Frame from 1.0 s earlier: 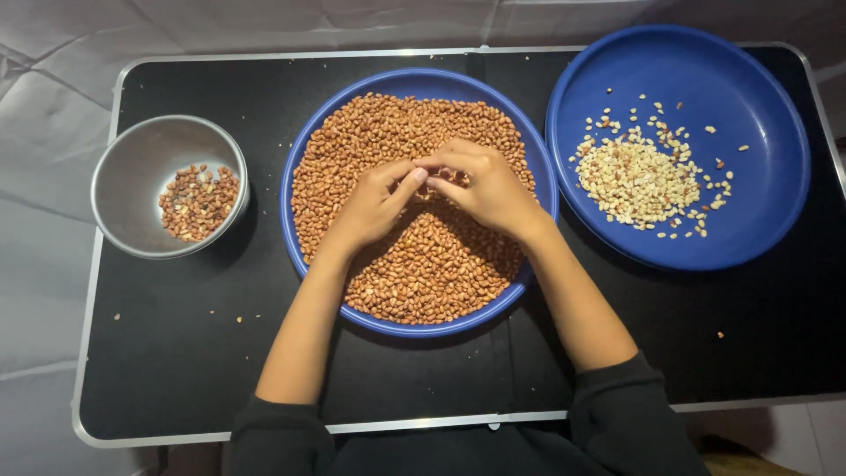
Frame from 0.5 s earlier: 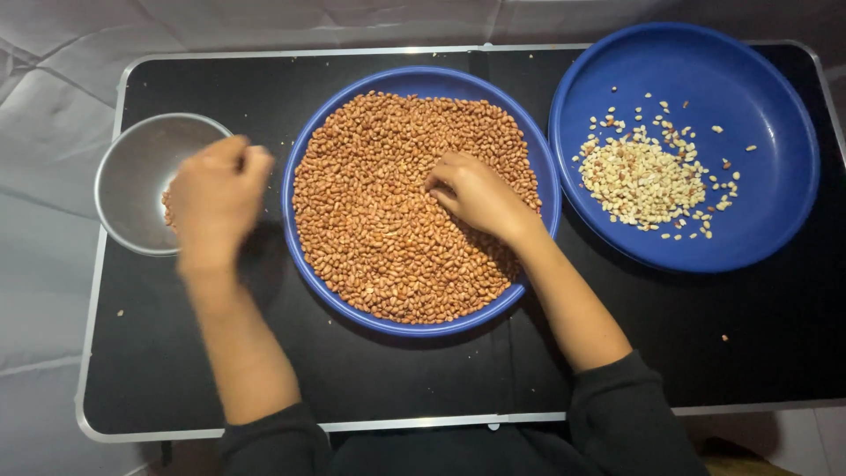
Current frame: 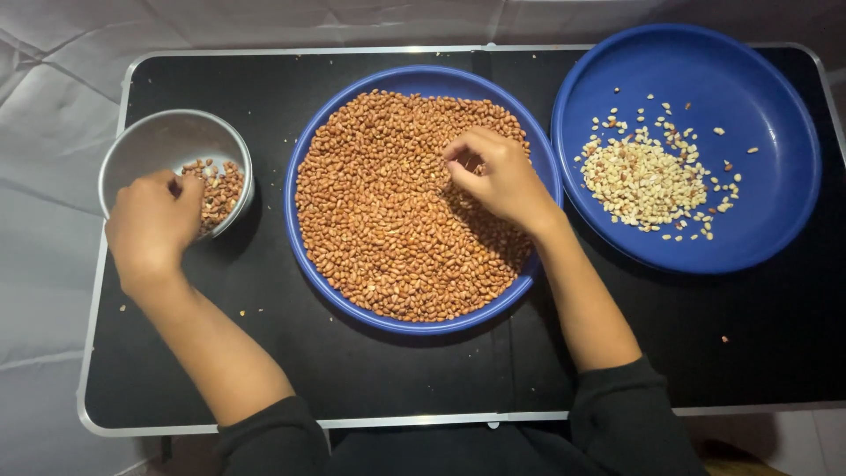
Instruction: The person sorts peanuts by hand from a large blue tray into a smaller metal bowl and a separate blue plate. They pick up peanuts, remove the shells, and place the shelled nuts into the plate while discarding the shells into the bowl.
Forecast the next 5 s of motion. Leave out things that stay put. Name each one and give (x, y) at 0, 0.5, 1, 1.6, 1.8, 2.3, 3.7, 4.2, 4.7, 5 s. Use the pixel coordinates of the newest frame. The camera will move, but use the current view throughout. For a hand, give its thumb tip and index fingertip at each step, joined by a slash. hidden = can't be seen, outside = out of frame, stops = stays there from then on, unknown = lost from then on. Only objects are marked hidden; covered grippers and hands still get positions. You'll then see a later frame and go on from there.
reddish-brown peanut: (446, 161) (433, 175) (251, 163) hidden hidden hidden hidden hidden hidden hidden
left hand: (180, 186)/(176, 219) (424, 184)/(432, 174) (263, 138)/(259, 154) (300, 173)/(287, 171) (367, 205)/(369, 197) (402, 190)/(405, 187) (380, 213)/(381, 212) (354, 190)/(349, 189) (226, 173)/(226, 185) (223, 176)/(221, 184)
right hand: (452, 164)/(447, 164) (439, 187)/(448, 165) (425, 178)/(421, 170) (420, 204)/(410, 194) (418, 205)/(411, 196) (412, 190)/(411, 184) (425, 180)/(423, 174) stops

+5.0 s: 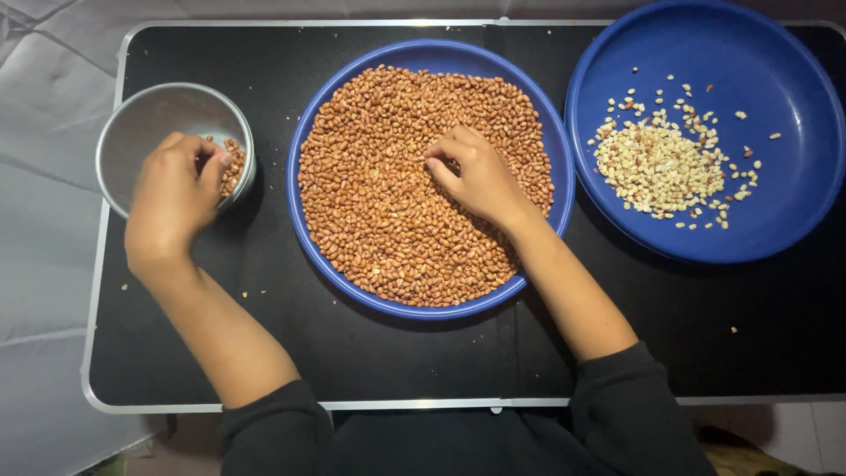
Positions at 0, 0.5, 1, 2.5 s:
left hand: (222, 155)/(220, 163) (408, 179)/(408, 171) (232, 162)/(212, 154) (378, 208)/(373, 204)
right hand: (430, 162)/(429, 161) (410, 178)/(406, 163) (423, 157)/(422, 152) (541, 90)/(526, 87)

